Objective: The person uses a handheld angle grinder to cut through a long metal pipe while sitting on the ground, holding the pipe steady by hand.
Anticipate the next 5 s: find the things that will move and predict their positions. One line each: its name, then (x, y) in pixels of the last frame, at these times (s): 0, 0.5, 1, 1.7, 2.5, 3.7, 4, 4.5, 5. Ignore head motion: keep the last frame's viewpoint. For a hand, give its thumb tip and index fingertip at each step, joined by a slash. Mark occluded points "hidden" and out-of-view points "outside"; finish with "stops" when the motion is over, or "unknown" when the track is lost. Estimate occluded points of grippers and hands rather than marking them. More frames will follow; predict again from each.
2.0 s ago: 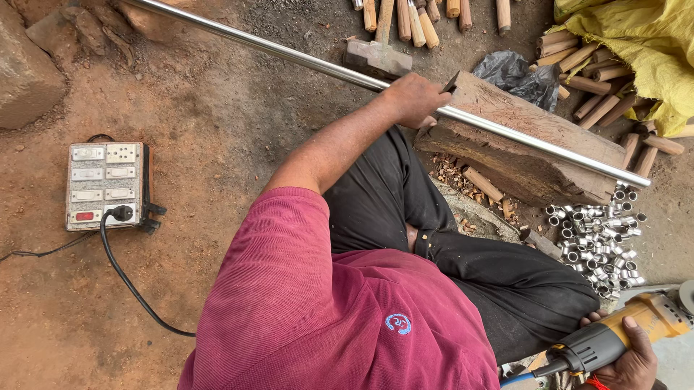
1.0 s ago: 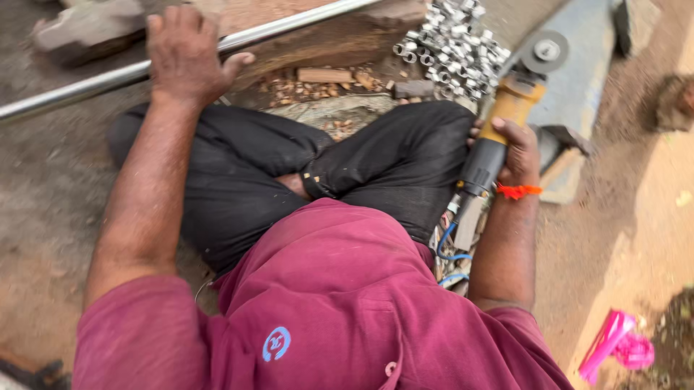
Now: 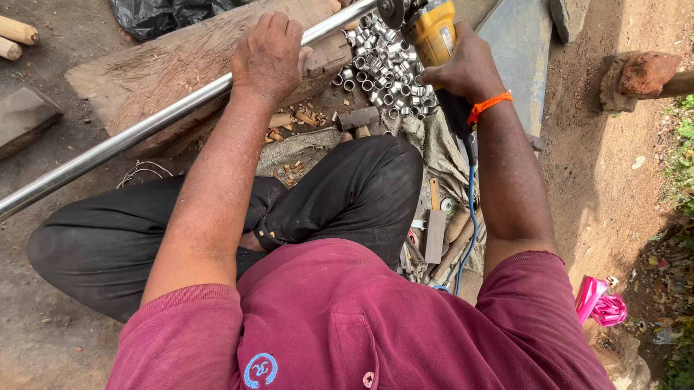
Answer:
long shiny steel pipe: (173, 112) (176, 109) (168, 109) (160, 118) (160, 120) (161, 105) (167, 110) (171, 106) (173, 107)
yellow and black angle grinder: (439, 49) (434, 41) (431, 39) (431, 37) (430, 37) (443, 42) (434, 41) (432, 38) (431, 36)
left hand: (304, 52)/(288, 36) (308, 54)/(292, 37) (307, 52)/(293, 35) (309, 54)/(294, 38) (310, 53)/(295, 41) (307, 33)/(293, 29) (313, 36)/(296, 32) (317, 38)/(294, 26) (319, 39)/(296, 27)
right hand: (423, 81)/(449, 36) (420, 73)/(444, 26) (419, 72)/(444, 26) (420, 72)/(441, 30) (419, 72)/(444, 28) (429, 77)/(453, 38) (422, 75)/(445, 35) (419, 72)/(442, 30) (418, 71)/(441, 23)

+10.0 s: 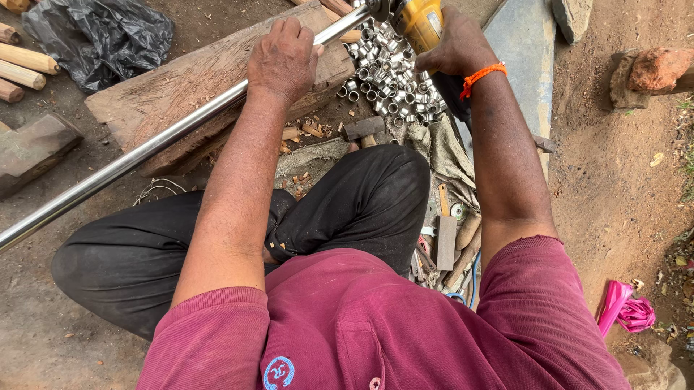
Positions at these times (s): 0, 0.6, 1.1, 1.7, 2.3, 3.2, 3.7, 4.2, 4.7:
long shiny steel pipe: (179, 128) (178, 127) (178, 125) (178, 125) (172, 126) (170, 126) (168, 130) (165, 128) (159, 131)
yellow and black angle grinder: (427, 35) (428, 50) (423, 58) (416, 62) (438, 78) (428, 34) (428, 29) stops
left hand: (318, 49)/(302, 42) (315, 46)/(299, 39) (314, 47)/(299, 38) (314, 45)/(299, 39) (302, 54)/(281, 44) (297, 63)/(277, 50) stops
right hand: (419, 68)/(442, 21) (420, 84)/(437, 47) (415, 91)/(436, 51) (407, 92)/(432, 59) (419, 105)/(446, 70) (417, 70)/(436, 29) (422, 66)/(443, 26) (422, 63)/(441, 20) (424, 66)/(445, 26)

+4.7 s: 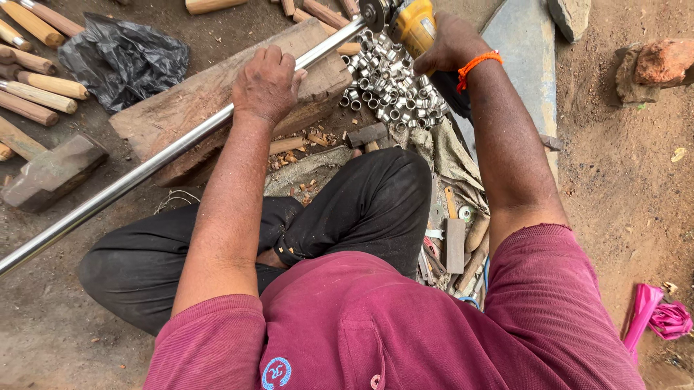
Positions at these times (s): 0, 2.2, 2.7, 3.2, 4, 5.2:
long shiny steel pipe: (176, 148) hidden hidden (1, 180) (41, 154) (94, 140)
yellow and black angle grinder: (421, 37) (587, 197) (552, 192) (509, 187) (479, 177) (452, 180)
right hand: (420, 73)/(438, 34) (621, 166)/(602, 161) unknown

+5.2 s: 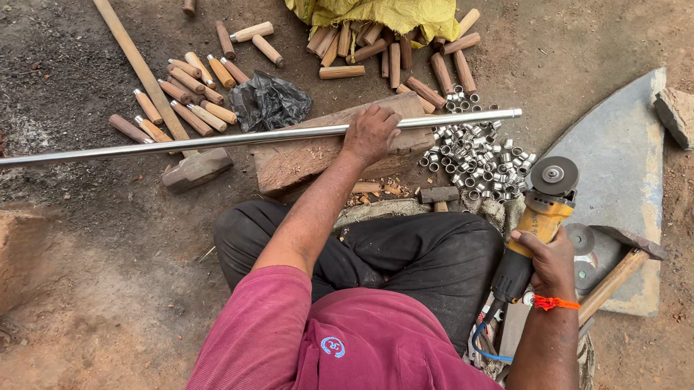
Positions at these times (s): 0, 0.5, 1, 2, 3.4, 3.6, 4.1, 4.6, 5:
long shiny steel pipe: (249, 138) (247, 139) (249, 140) (317, 142) (321, 135) stops
yellow and black angle grinder: (534, 230) (524, 220) (522, 216) (553, 169) (542, 148) stops
left hand: (397, 134)/(398, 118) (404, 126)/(396, 118) (407, 125)/(407, 112) (403, 134)/(397, 126) (414, 124)/(406, 115) stops
right hand: (517, 233)/(532, 217) (513, 224)/(516, 211) (506, 217)/(515, 207) (529, 188)/(564, 167) (526, 162)/(554, 155) (527, 163)/(554, 154) (526, 165)/(556, 147) stops

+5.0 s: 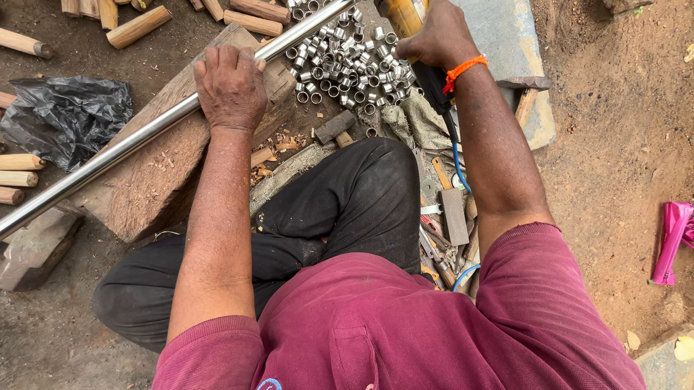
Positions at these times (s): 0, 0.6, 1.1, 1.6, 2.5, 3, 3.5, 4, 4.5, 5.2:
yellow and black angle grinder: (410, 26) (411, 29) (410, 27) (415, 28) (403, 48) (400, 44) (401, 41) (402, 40) (401, 40) (403, 49)
left hand: (259, 61)/(247, 54) (260, 60)/(247, 51) (260, 58)/(248, 51) (261, 59)/(249, 51) (268, 65)/(248, 64) (271, 66)/(253, 54) (273, 64)/(255, 50) stops
right hand: (402, 53)/(426, 19) (401, 60)/(423, 12) (401, 57)/(423, 14) (403, 55)/(429, 10) (389, 83)/(411, 40) (390, 77)/(411, 36) (392, 76)/(413, 34) (394, 75)/(416, 32) (394, 76)/(415, 31) (387, 84)/(409, 47)

